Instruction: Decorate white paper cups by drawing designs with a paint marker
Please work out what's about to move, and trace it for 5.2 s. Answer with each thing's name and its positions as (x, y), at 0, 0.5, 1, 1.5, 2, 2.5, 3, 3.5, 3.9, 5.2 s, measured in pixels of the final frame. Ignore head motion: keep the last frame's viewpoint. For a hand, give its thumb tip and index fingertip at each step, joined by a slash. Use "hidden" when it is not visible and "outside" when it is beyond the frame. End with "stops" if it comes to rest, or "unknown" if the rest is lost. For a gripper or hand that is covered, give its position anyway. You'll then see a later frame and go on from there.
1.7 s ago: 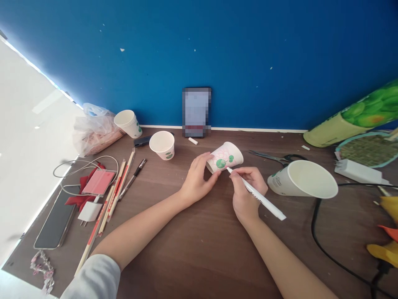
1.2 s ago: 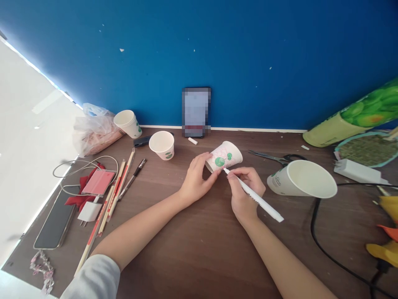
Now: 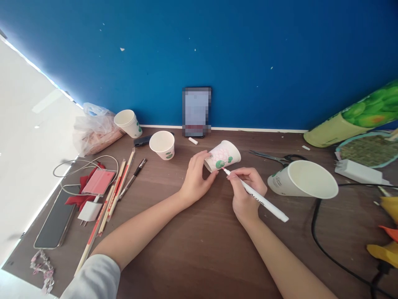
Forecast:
white paint marker: (256, 195) (251, 193) (251, 192) (254, 194) (249, 193) stops
right hand: (230, 173)/(231, 176) (226, 174)/(227, 175) (227, 174)/(227, 176) (230, 171)/(231, 174) (226, 172)/(228, 173) (225, 172)/(227, 174) (227, 173)/(229, 175) (222, 173)/(224, 175) stops

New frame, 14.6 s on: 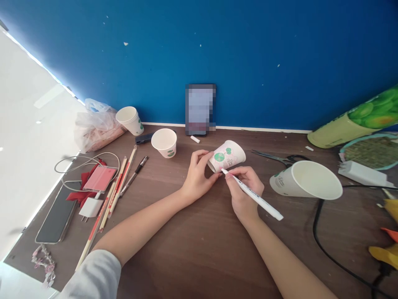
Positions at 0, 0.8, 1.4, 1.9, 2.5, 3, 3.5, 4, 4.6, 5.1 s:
right hand: (227, 173)/(229, 176) (231, 172)/(234, 176) (231, 171)/(234, 174) (229, 170)/(231, 171) (231, 171)/(233, 173) (232, 169)/(234, 170) (233, 170)/(236, 171) (229, 171)/(233, 170) stops

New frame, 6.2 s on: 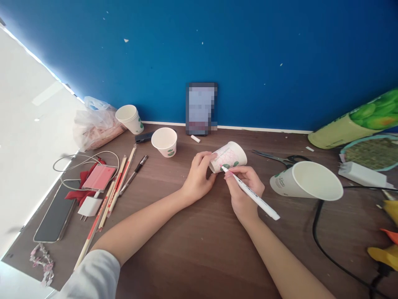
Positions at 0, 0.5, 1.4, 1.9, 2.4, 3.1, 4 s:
left hand: (211, 171)/(218, 156) (212, 171)/(218, 156) (214, 171)/(217, 156) (214, 171)/(217, 155) (216, 172)/(216, 153) (220, 172)/(219, 156) (220, 172)/(219, 156)

